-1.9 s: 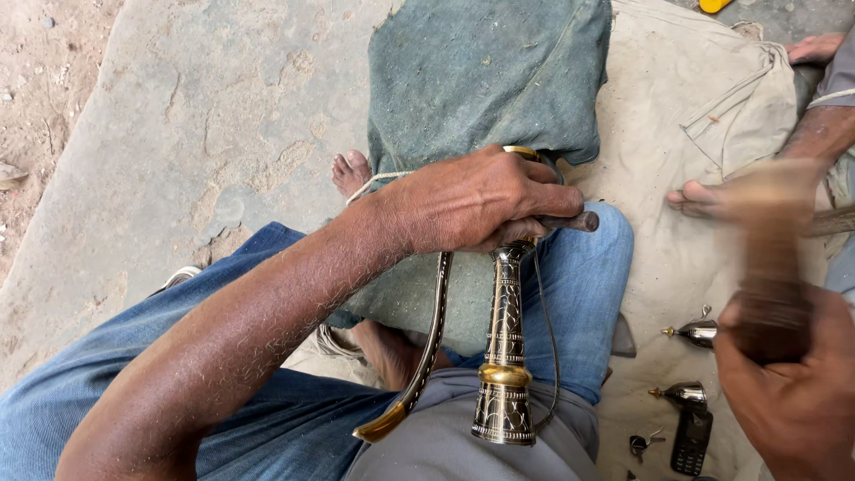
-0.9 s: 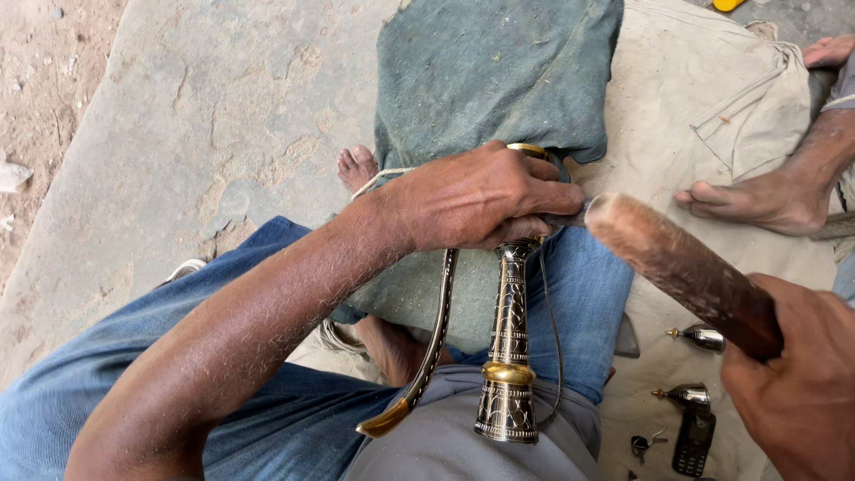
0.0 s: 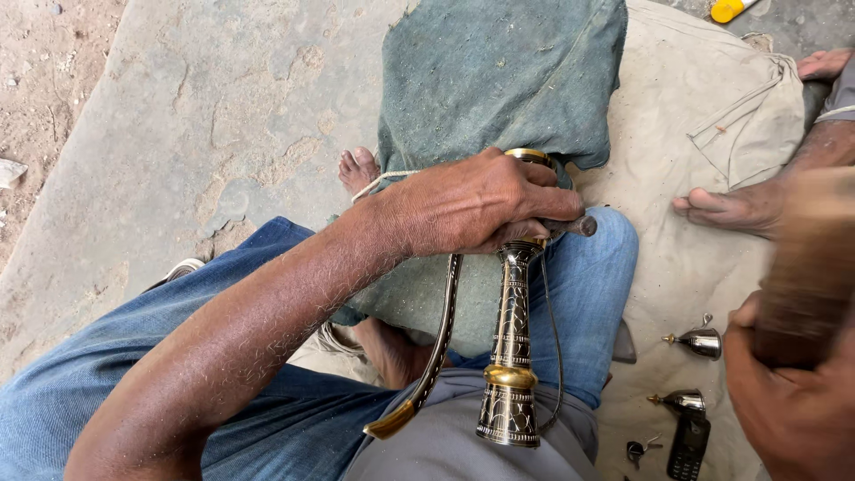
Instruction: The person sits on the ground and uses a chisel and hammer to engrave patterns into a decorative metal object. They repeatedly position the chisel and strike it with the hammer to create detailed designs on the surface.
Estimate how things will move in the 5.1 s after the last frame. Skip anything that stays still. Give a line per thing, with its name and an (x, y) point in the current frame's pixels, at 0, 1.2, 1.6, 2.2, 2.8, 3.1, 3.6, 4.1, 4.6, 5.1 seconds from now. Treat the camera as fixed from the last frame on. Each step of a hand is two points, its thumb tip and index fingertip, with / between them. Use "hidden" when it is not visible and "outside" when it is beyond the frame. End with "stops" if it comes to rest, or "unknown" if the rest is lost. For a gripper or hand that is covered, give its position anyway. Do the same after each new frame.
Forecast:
wooden mallet stick: (808, 265) hidden hidden (730, 345) (654, 268) (750, 236) (834, 230) (846, 198) (851, 209) (790, 278)
metal engraving chisel: (572, 224) (569, 210) (566, 203) (374, 180) (485, 215) (490, 210) (523, 161) (560, 106) (586, 198) (582, 221)
left hand: (553, 244)/(581, 212) (550, 232)/(576, 195) (547, 226)/(564, 197) (407, 209)/(406, 176) (491, 246)/(459, 201) (502, 233)/(490, 189) (428, 258)/(466, 206) (546, 149)/(563, 100) (562, 224)/(572, 192) (552, 236)/(573, 208)

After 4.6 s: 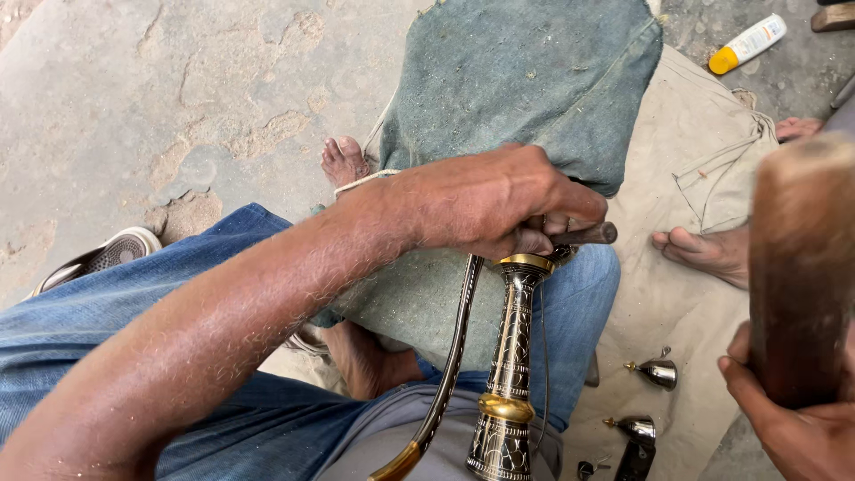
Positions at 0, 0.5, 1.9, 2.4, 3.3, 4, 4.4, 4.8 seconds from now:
wooden mallet stick: (802, 274) (742, 329) (799, 320) (823, 314) (817, 398) (750, 333) (765, 352) (754, 315)
metal engraving chisel: (583, 235) (575, 257) (566, 254) (567, 244) (565, 244) (568, 253) (591, 271) (567, 254)
left hand: (554, 256)/(571, 227) (543, 268)/(568, 244) (543, 257)/(553, 238) (533, 259)/(537, 229) (535, 259)/(544, 232) (546, 265)/(559, 242) (568, 262)/(627, 263) (542, 268)/(539, 239)
right hand: (727, 364)/(737, 357) (748, 393)/(773, 358) (771, 374)/(788, 363) (762, 361)/(790, 354) (759, 361)/(806, 354) (760, 388)/(788, 345) (788, 387)/(814, 379) (784, 373)/(802, 345)

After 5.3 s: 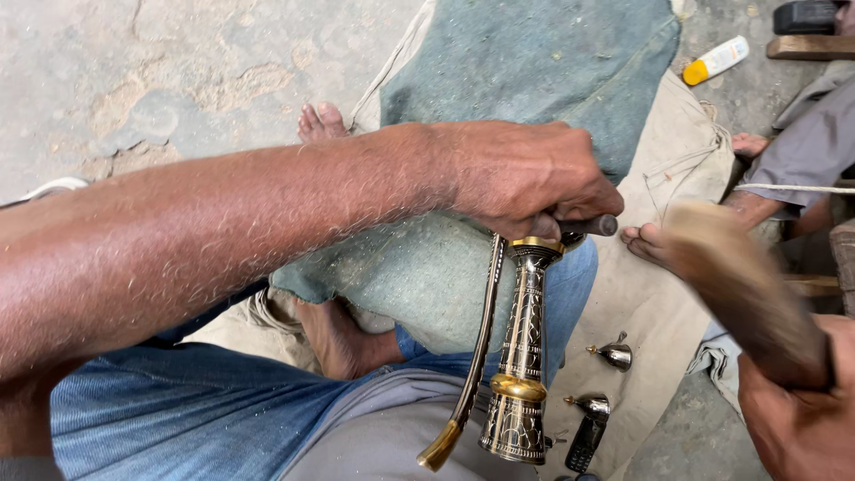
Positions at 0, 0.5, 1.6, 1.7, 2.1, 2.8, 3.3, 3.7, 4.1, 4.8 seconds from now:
wooden mallet stick: (743, 291) (823, 347) (721, 290) (785, 370) (702, 301) (755, 119) (677, 153) (749, 130) (738, 151) (714, 191)
metal engraving chisel: (588, 226) (580, 239) (571, 212) (586, 126) (558, 131) (541, 148) (541, 155) (542, 161) (543, 165) (550, 169)
left hand: (544, 239)/(560, 220) (552, 247)/(570, 225) (576, 226)/(583, 218) (580, 166)/(614, 144) (543, 175)/(567, 143) (529, 179)/(564, 126) (522, 184)/(557, 142) (521, 196)/(559, 139) (523, 202)/(557, 149) (530, 206)/(565, 153)
right hand: (751, 350)/(762, 356) (769, 368)/(776, 351) (723, 359)/(745, 348) (689, 352)/(708, 358) (637, 322)/(659, 316) (641, 244)/(645, 230) (629, 217)/(612, 215) (621, 188)/(595, 200) (657, 174)/(613, 177) (615, 213)/(584, 211)

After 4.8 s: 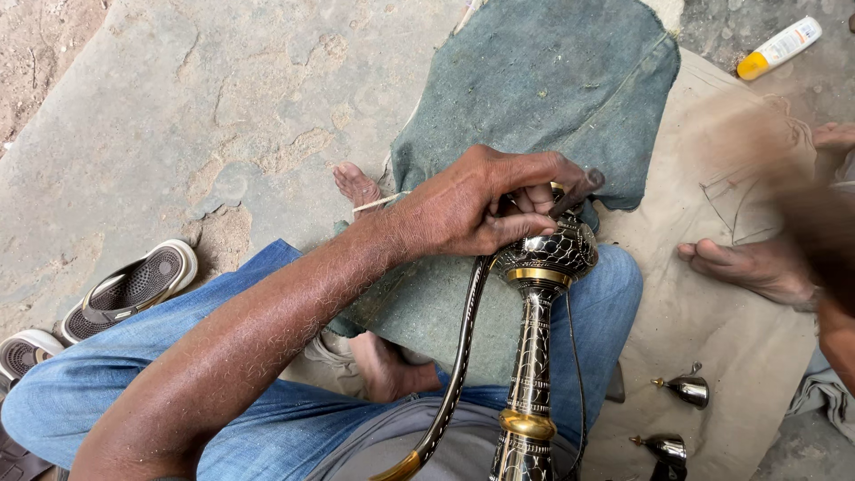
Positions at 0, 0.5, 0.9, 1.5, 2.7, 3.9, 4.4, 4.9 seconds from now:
wooden mallet stick: (788, 194) (771, 215) (735, 241) (735, 264) (847, 335) (799, 322) (838, 341) (790, 341)
metal engraving chisel: (573, 195) (571, 209) (564, 220) (571, 228) (569, 252) (566, 261) (583, 244) (586, 256)
left hand: (557, 235)/(587, 178) (552, 243)/(583, 194) (551, 249)/(581, 201) (555, 252)/(575, 213) (551, 268)/(568, 238) (542, 260)/(570, 248) (564, 273)/(583, 235) (561, 278)/(587, 242)
right hand: (669, 229)/(636, 229) (669, 231)/(649, 230) (683, 245)/(670, 244) (767, 320)/(794, 299) (773, 340)/(796, 315) (748, 345)/(784, 332) (735, 349)/(762, 352) (681, 371)/(697, 365)

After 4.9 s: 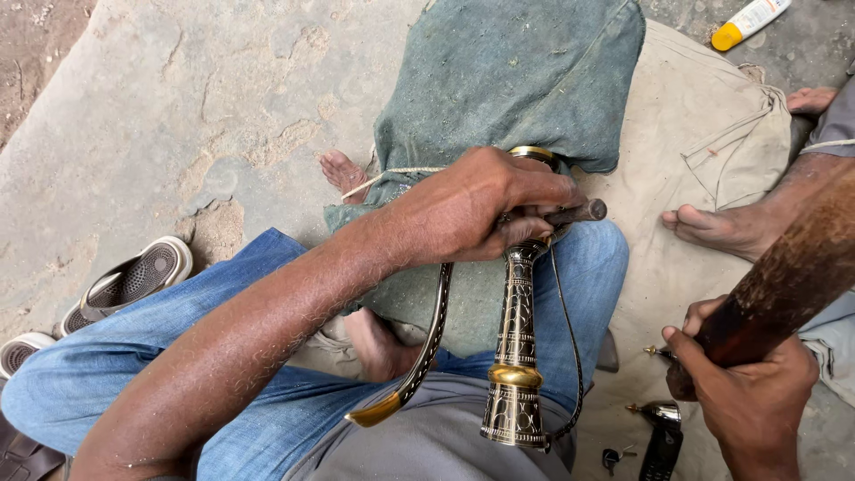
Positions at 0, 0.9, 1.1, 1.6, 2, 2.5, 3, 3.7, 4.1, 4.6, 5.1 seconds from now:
wooden mallet stick: (778, 291) (767, 343) (773, 304) (730, 289) (751, 293) (674, 251) (666, 322) (648, 322) (641, 302) (681, 309) (686, 312)
metal engraving chisel: (572, 214) (590, 236) (584, 240) (583, 237) (581, 237) (547, 202) (599, 216) (609, 249) (591, 242) (597, 244) (599, 243)
left hand: (550, 238)/(572, 201) (558, 247)/(606, 219) (551, 247)/(591, 226) (552, 248)/(599, 217) (536, 247)/(559, 227) (534, 239)/(544, 211) (547, 222)/(575, 203) (586, 230)/(629, 229) (565, 219)/(601, 220) (568, 218)/(614, 221) (579, 228)/(620, 223)
right hand: (674, 331)/(690, 323) (690, 333)/(710, 332) (697, 333)/(719, 325) (696, 334)/(718, 312) (694, 328)/(724, 292) (709, 341)/(719, 324) (605, 378)/(633, 350) (597, 367)/(627, 352) (613, 349)/(637, 333) (619, 357)/(644, 333) (629, 349)/(652, 333)

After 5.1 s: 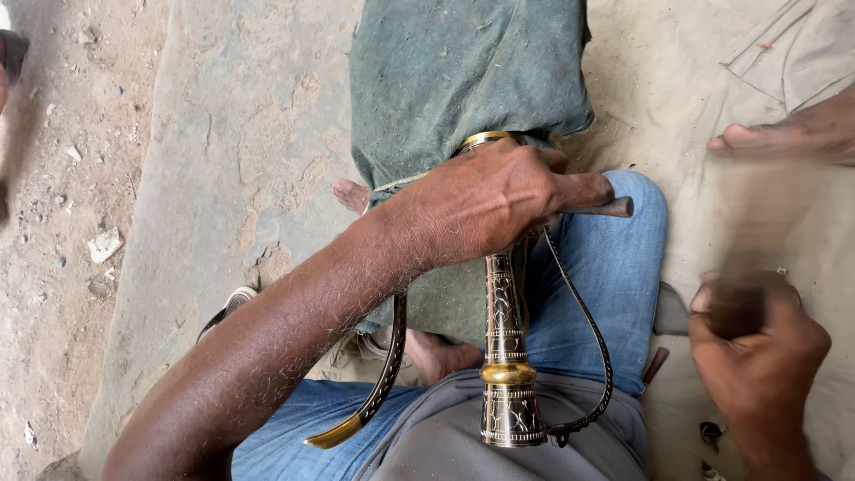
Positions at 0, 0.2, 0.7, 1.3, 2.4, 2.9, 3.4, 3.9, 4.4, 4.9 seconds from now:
wooden mallet stick: (751, 254) (740, 242) (770, 225) (786, 220) (815, 210) (687, 203) (854, 261) (711, 218) outside (652, 223)
metal engraving chisel: (598, 207) (597, 202) (590, 199) (583, 200) (567, 197) (558, 199) (543, 198) (536, 202) (533, 194) (532, 159)
left hand: (569, 197)/(619, 178) (583, 194)/(640, 167) (552, 210)/(601, 171) (558, 216)/(606, 170) (540, 218)/(564, 179) (536, 222)/(548, 192) (527, 221)/(540, 193) (526, 220)/(538, 193) (516, 216)/(531, 184) (533, 201)/(548, 160)
right hand: (688, 309)/(712, 287) (692, 293)/(713, 272) (697, 283)/(724, 259) (714, 282)/(744, 250) (709, 246)/(732, 222) (718, 250)/(733, 217) (767, 274)/(749, 238) (785, 272)/(796, 245) (776, 259)/(803, 261) (668, 304)/(681, 279)

